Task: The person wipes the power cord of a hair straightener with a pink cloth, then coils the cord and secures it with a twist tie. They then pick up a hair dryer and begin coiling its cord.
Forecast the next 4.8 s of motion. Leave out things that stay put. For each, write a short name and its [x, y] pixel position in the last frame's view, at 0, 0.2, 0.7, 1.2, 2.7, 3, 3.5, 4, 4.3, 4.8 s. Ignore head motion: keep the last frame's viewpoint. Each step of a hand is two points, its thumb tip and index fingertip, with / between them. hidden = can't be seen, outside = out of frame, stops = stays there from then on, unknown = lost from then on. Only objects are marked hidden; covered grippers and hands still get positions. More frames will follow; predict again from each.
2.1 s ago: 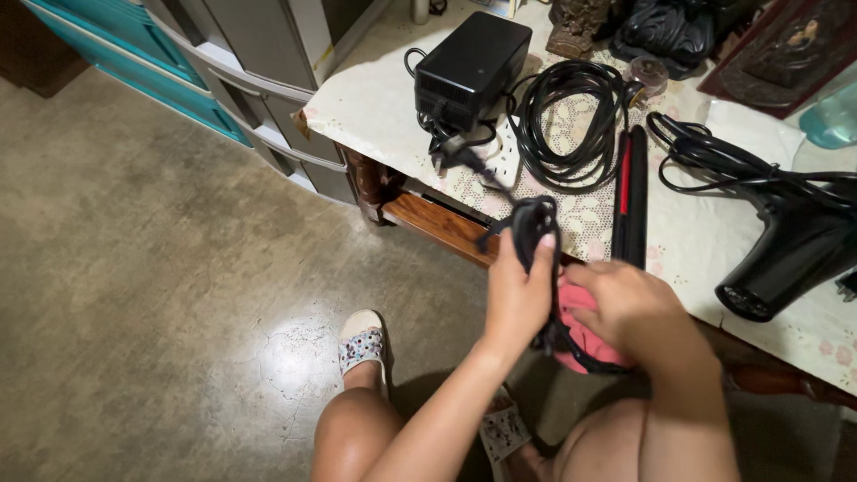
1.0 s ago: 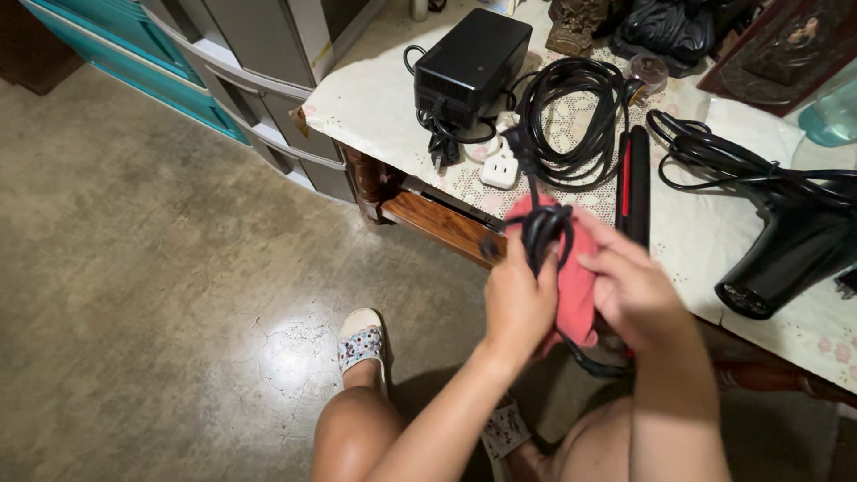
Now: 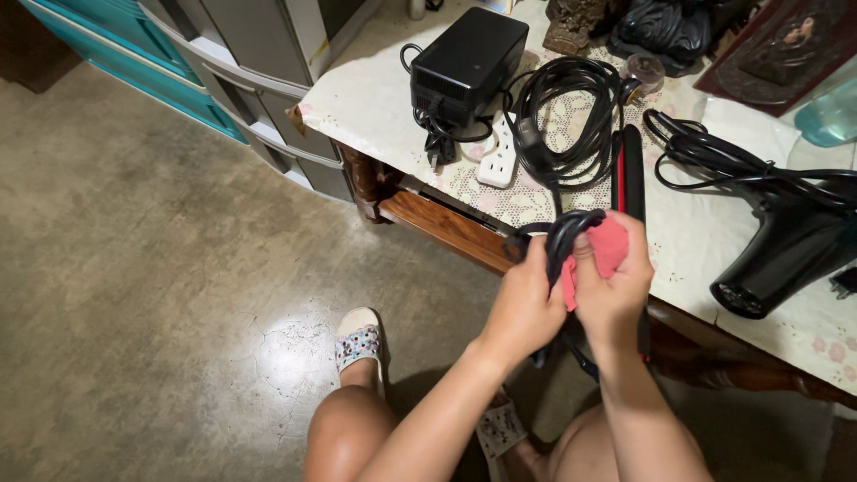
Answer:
pink cloth: [601, 252] [591, 249] [596, 251] [562, 258] [573, 254] [612, 252] [596, 255] [591, 258] [601, 264] [582, 251]
hair straightener's bundled black power cord: [562, 261] [558, 262] [562, 267] [558, 235] [543, 243] [543, 265] [564, 264] [563, 260] [563, 263] [548, 264]
left hand: [567, 269]/[559, 242] [567, 264]/[555, 240] [571, 270]/[562, 226] [517, 240]/[565, 223] [544, 249]/[550, 222] [567, 255]/[556, 245] [579, 286]/[567, 243] [566, 287]/[561, 239] [565, 282]/[559, 240] [562, 265]/[564, 236]
right hand: [578, 233]/[597, 216] [571, 243]/[589, 211] [580, 244]/[592, 201] [550, 252]/[591, 191] [601, 232]/[581, 205] [674, 217]/[620, 198] [582, 230]/[596, 209] [582, 242]/[596, 208] stops

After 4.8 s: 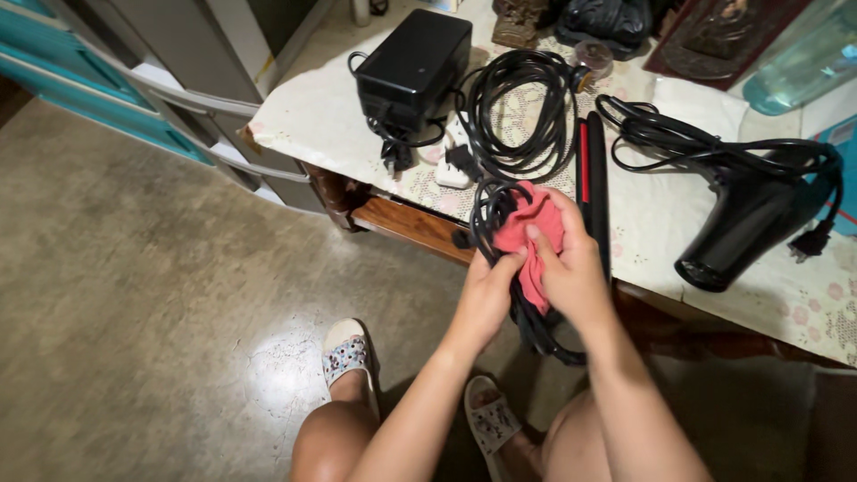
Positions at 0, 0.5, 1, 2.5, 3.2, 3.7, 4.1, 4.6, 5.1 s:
pink cloth: [532, 238] [524, 256] [577, 229] [552, 250] [569, 231] [544, 234] [526, 198] [596, 177] [553, 226]
hair straightener's bundled black power cord: [503, 254] [494, 254] [503, 257] [507, 254] [508, 251] [503, 252] [497, 252] [522, 252] [524, 264]
left hand: [516, 254]/[517, 224] [498, 240]/[501, 217] [500, 234]/[510, 223] [516, 241]/[527, 223] [518, 236]/[528, 222] [505, 223]/[520, 207] [505, 223]/[523, 229] [520, 227]/[526, 212] [556, 282]/[552, 232]
right hand: [532, 229]/[540, 189] [531, 254]/[525, 203] [582, 232]/[589, 183] [548, 240]/[556, 208] [581, 220]/[572, 188] [549, 211]/[548, 195] [535, 232]/[564, 181] [661, 197]/[623, 163] [557, 214]/[572, 190]

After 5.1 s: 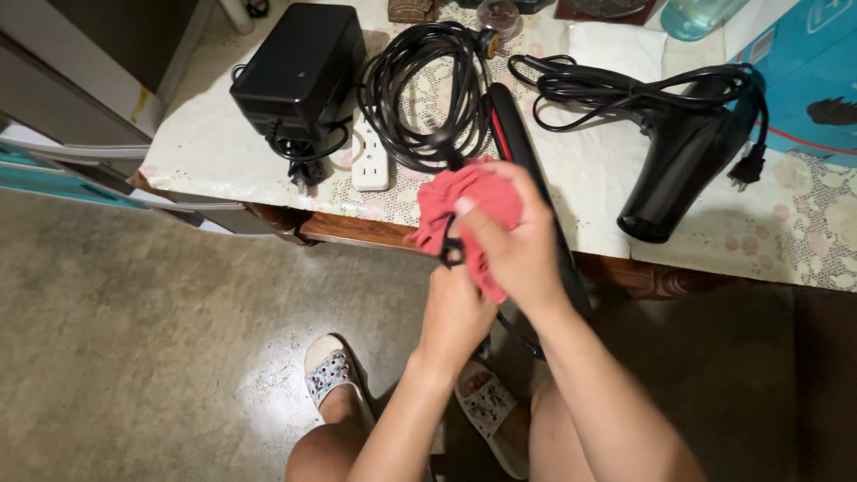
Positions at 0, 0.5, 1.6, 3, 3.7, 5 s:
pink cloth: [469, 214] [492, 174] [512, 213] [528, 206] [504, 198] [508, 189]
hair straightener's bundled black power cord: [455, 257] [467, 262] [501, 259] [489, 249] [484, 243] [477, 235]
left hand: [491, 268]/[476, 218] [475, 270]/[466, 241] [503, 278]/[496, 241] [475, 276]/[471, 221] [484, 280]/[477, 222] [472, 276]/[461, 217]
right hand: [468, 202]/[481, 172] [498, 178]/[497, 141] [539, 174]/[531, 159] [588, 176]/[553, 131] [538, 169]/[532, 143] [540, 179]/[545, 136]

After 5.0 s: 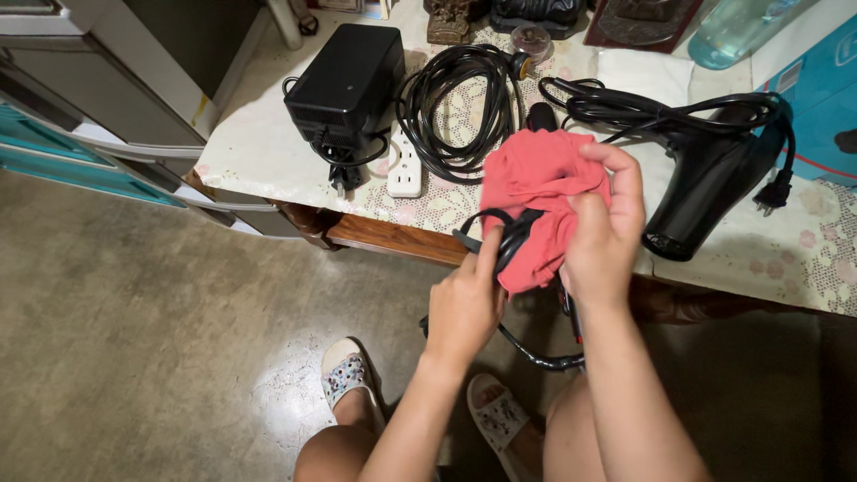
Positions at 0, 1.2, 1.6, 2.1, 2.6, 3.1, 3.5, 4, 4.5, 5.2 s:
pink cloth: [545, 201] [563, 195] [624, 191] [546, 225] [569, 228] [631, 196] [554, 215] [562, 224] [598, 198] [623, 186]
hair straightener's bundled black power cord: [509, 244] [509, 243] [511, 252] [516, 263] [529, 270] [523, 261] [521, 261] [519, 262] [521, 260] [475, 266]
left hand: [502, 283]/[494, 225] [498, 278]/[488, 222] [505, 279]/[497, 224] [510, 288]/[506, 238] [515, 301]/[517, 248] [512, 291]/[512, 236] [508, 291]/[509, 233] [509, 294]/[506, 235] [511, 292]/[510, 236] [489, 249]/[469, 215]
right hand: [577, 192]/[585, 151] [591, 186]/[612, 158] [684, 174]/[694, 137] [597, 219]/[585, 177] [610, 193]/[611, 165] [693, 168]/[660, 133] [582, 215]/[593, 149] [605, 192]/[591, 152] [643, 184]/[632, 136] [684, 177]/[662, 134]

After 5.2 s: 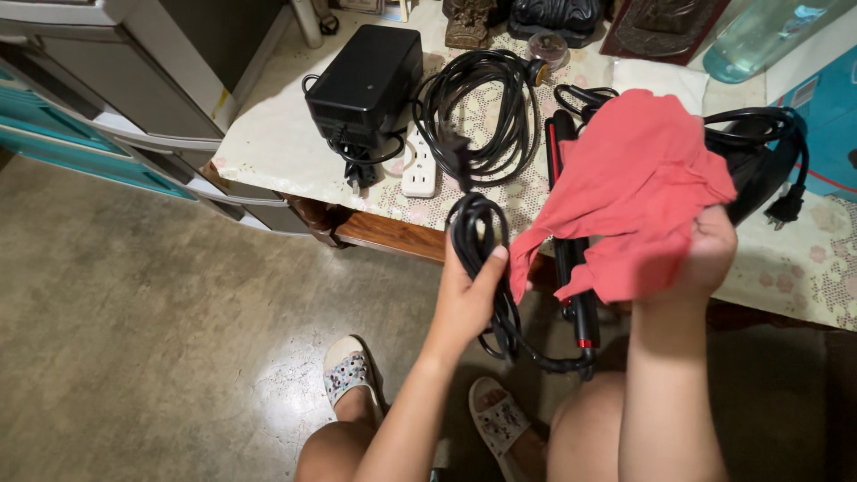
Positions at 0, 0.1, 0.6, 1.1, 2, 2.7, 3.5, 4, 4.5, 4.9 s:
pink cloth: [636, 194] [637, 200] [609, 199] [523, 226] [546, 232] [517, 305] [519, 290] [526, 285] [559, 249] [514, 262]
hair straightener's bundled black power cord: [485, 268] [479, 269] [486, 266] [514, 259] [482, 264] [455, 249] [462, 254] [477, 259] [482, 267] [469, 256]
left hand: [499, 251]/[481, 218] [489, 249]/[469, 219] [503, 258]/[472, 219] [527, 274]/[510, 223] [500, 238]/[470, 210] [478, 235]/[429, 219] [491, 250]/[487, 227] [501, 251]/[487, 231] [464, 231]/[471, 226] [466, 233]/[473, 227]
right hand: [697, 188]/[676, 145] [707, 189]/[682, 144] [619, 205]/[629, 141] [557, 187]/[545, 178] [589, 185]/[575, 180] [487, 299]/[475, 227] [506, 278]/[490, 239] [512, 276]/[496, 239] [573, 230]/[553, 197] [502, 257]/[495, 214]

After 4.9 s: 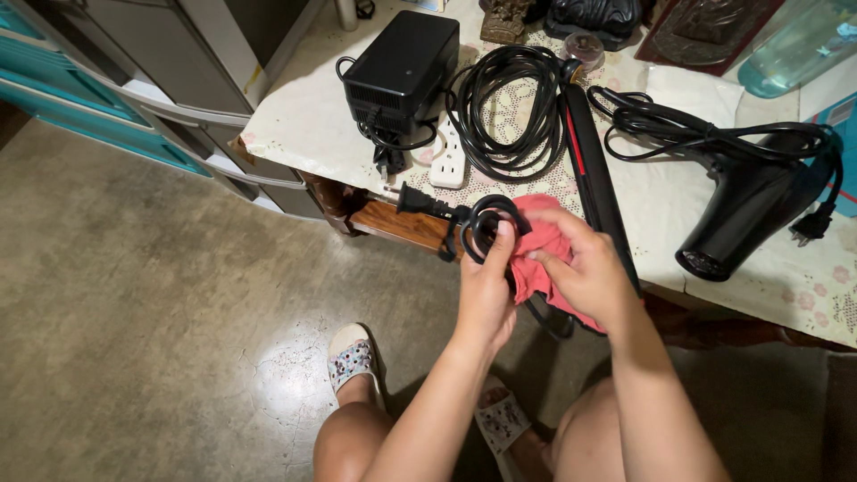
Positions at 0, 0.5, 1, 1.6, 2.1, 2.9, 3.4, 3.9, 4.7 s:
pink cloth: [546, 257] [554, 250] [555, 251] [537, 259] [549, 256] [533, 246] [535, 241] [545, 217] [546, 227]
hair straightener's bundled black power cord: [502, 248] [506, 254] [500, 252] [491, 246] [498, 241] [479, 233] [478, 228] [493, 231] [502, 238]
left hand: [501, 224]/[508, 219] [525, 238]/[514, 220] [506, 226]/[509, 213] [502, 230]/[510, 222] [510, 229]/[511, 214] [488, 223]/[494, 209] [483, 220]/[499, 210] [500, 225]/[509, 213] [501, 222]/[503, 204]
right hand: [534, 252]/[531, 208] [544, 262]/[537, 228] [563, 253]/[547, 199] [522, 263]/[515, 220] [542, 253]/[527, 213] [523, 287]/[514, 241] [520, 266]/[507, 243] [536, 249]/[540, 199] [553, 235]/[553, 185]

